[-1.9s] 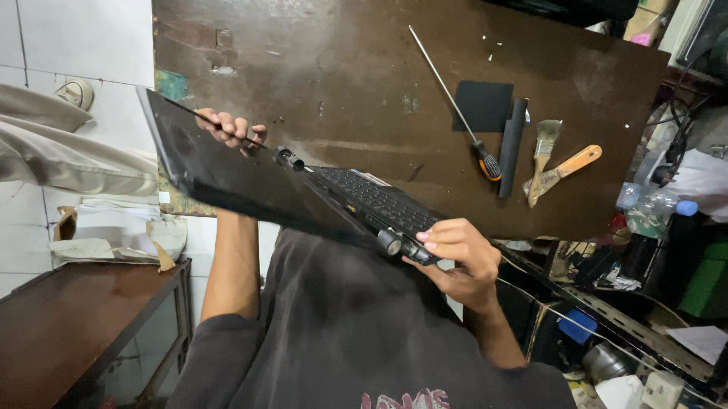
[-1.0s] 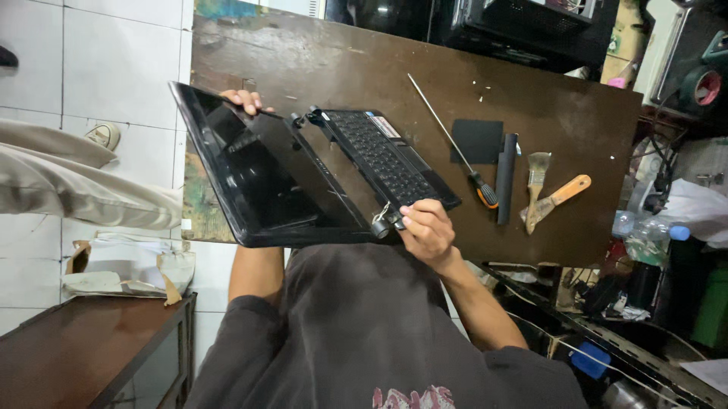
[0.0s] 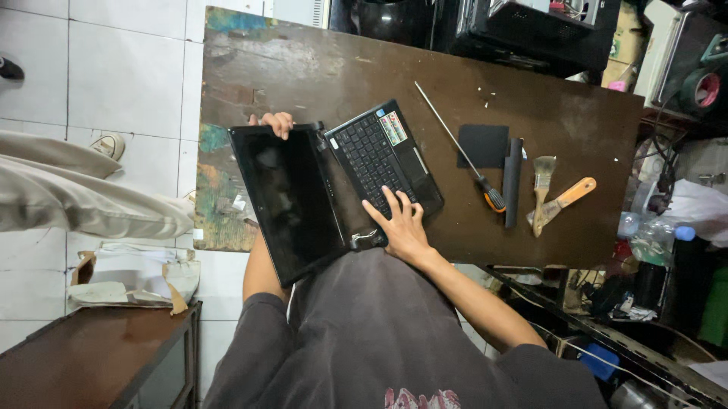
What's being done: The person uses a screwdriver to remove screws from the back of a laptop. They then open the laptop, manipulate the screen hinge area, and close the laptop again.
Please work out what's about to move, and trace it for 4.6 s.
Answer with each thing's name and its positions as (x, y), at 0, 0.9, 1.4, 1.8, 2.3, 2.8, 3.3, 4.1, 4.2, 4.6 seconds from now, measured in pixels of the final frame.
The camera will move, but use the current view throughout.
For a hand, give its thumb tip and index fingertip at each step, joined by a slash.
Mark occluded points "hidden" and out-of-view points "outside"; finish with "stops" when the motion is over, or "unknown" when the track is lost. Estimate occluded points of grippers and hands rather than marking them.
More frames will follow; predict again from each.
small black laptop: (336, 182) (356, 173) (379, 159) (368, 160) (374, 158) stops
left hand: (251, 116)/(274, 132) (289, 88)/(303, 104) (340, 34)/(349, 48) (289, 86)/(295, 88) (306, 111)/(288, 94) (361, 219)/(367, 207) (363, 217)/(359, 218) stops
right hand: (392, 249)/(365, 204) (428, 166)/(425, 169) (446, 177)/(442, 177) (442, 177)/(441, 179) (443, 177)/(442, 186) (442, 172)/(441, 176) (444, 173)/(443, 175) (449, 172)/(448, 172) stops

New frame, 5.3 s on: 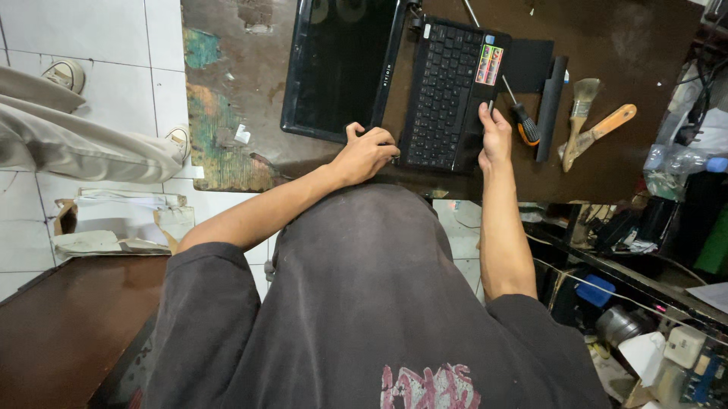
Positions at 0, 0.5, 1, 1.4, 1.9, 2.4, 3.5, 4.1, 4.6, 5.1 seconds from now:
left hand: (387, 157)/(390, 157) (398, 155)/(403, 154) (382, 151)/(399, 143) (384, 151)/(385, 149) (392, 149)/(393, 150) (395, 150)/(392, 151) (395, 158)/(391, 152) (401, 148)/(394, 132) stops
right hand: (483, 103)/(479, 106) (482, 103)/(479, 105) (483, 105)/(480, 108) (483, 105)/(481, 108) (483, 104)/(481, 107) (483, 104)/(482, 108) (447, 120)/(486, 101) (417, 155)/(471, 99) (401, 167)/(437, 105) (400, 166)/(434, 104)

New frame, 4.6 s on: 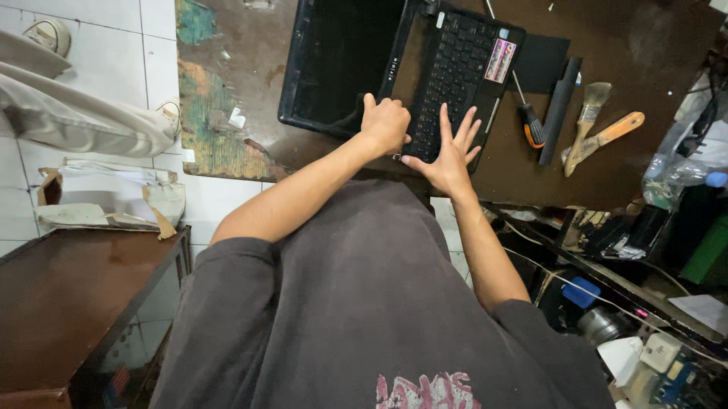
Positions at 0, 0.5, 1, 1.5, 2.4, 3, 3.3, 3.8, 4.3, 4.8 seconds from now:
small black laptop: (407, 73) (402, 71) (403, 67) (402, 71) (396, 69) (428, 44) (442, 60) (452, 57) (462, 54) (488, 69)
left hand: (408, 141)/(399, 124) (406, 140)/(398, 121) (401, 140)/(395, 132) (395, 183)/(383, 181) (342, 122)/(336, 124) (336, 109)/(323, 95) (344, 94)/(339, 78) (351, 80)/(351, 63) (355, 95)/(351, 78) (375, 117)/(377, 99)
right hand: (401, 165)/(444, 104) (401, 164)/(441, 102) (407, 152)/(406, 139) (422, 157)/(399, 133) (407, 156)/(389, 132) (377, 165)/(386, 138) (370, 157)/(376, 134) (379, 152)/(373, 123) (374, 145)/(367, 129) (372, 139)/(366, 125)

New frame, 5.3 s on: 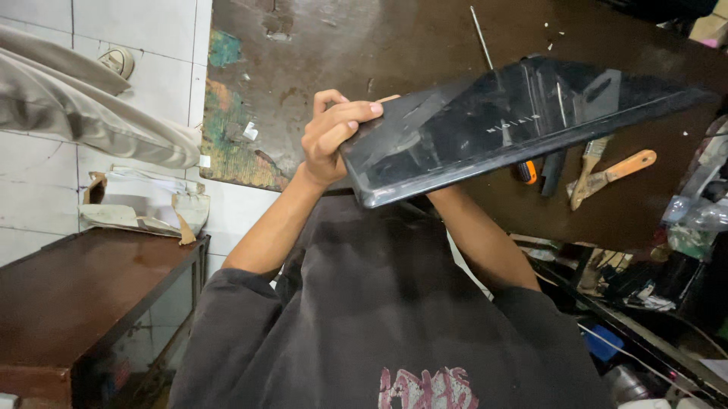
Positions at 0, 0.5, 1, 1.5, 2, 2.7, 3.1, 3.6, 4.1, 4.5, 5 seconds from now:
small black laptop: (489, 127) (428, 69) (422, 69) (436, 74) (456, 94) (460, 97) (431, 87) (392, 72) (379, 66) (378, 62) (376, 57)
left hand: (354, 141)/(358, 131) (331, 95)/(326, 94) (329, 95)/(327, 88) (330, 123)/(331, 114) (342, 136)/(344, 127) (340, 135)/(346, 126) (335, 118)/(336, 115) (302, 76)/(306, 71) (299, 71)/(301, 63) (299, 66)/(298, 62) (301, 57)/(297, 54)
right hand: (362, 138)/(367, 121) (354, 135)/(348, 115) (352, 136)/(348, 123) (360, 150)/(359, 137) (362, 168)/(362, 148) (355, 172)/(362, 153) (348, 163)/(359, 145) (338, 137)/(344, 126) (334, 129)/(338, 115) stops

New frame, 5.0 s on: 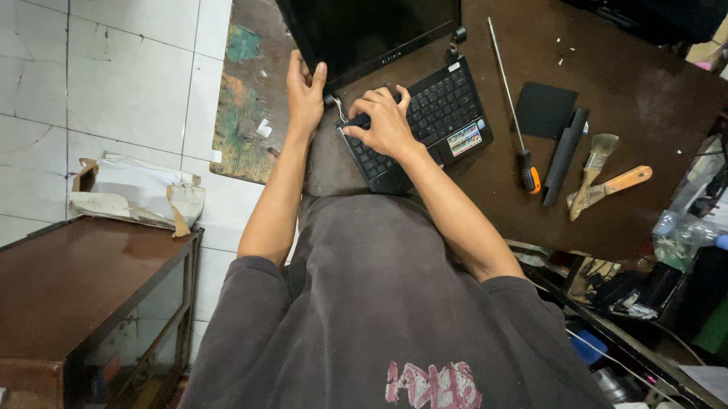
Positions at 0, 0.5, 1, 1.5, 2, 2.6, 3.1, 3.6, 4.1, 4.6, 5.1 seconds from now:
left hand: (322, 61)/(318, 58) (327, 61)/(317, 66) (328, 61)/(302, 62) (348, 135)/(335, 121) (346, 127)/(341, 121) (344, 126)/(335, 121) (343, 127)/(338, 122) (344, 128)/(336, 122) (345, 128)/(337, 120) (343, 124)/(334, 119) (351, 118)/(334, 117)
right hand: (343, 132)/(352, 122) (345, 132)/(354, 121) (350, 125)/(353, 119) (354, 123)/(355, 114) (357, 123)/(361, 114) (354, 122)/(359, 112) (358, 121)/(357, 114) (356, 121)/(359, 111) (357, 122)/(361, 113) (355, 162)/(354, 111) (358, 161)/(358, 110)

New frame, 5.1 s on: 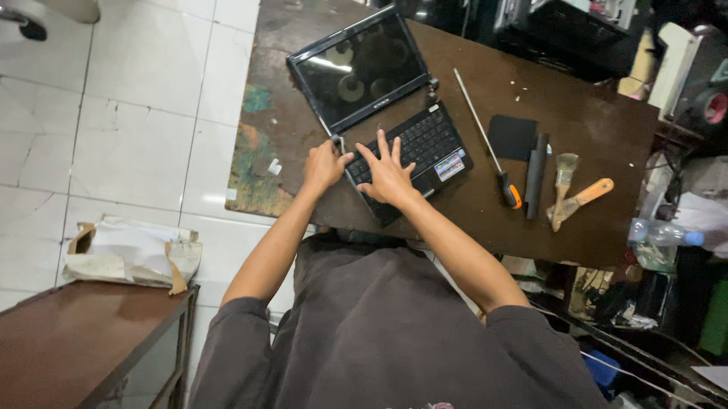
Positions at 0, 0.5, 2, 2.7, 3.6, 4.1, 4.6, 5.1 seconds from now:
small black laptop: (384, 111) (384, 113) (391, 125) stops
right hand: (361, 190)/(358, 147) (385, 138)/(384, 126) (442, 114)/(436, 110) stops

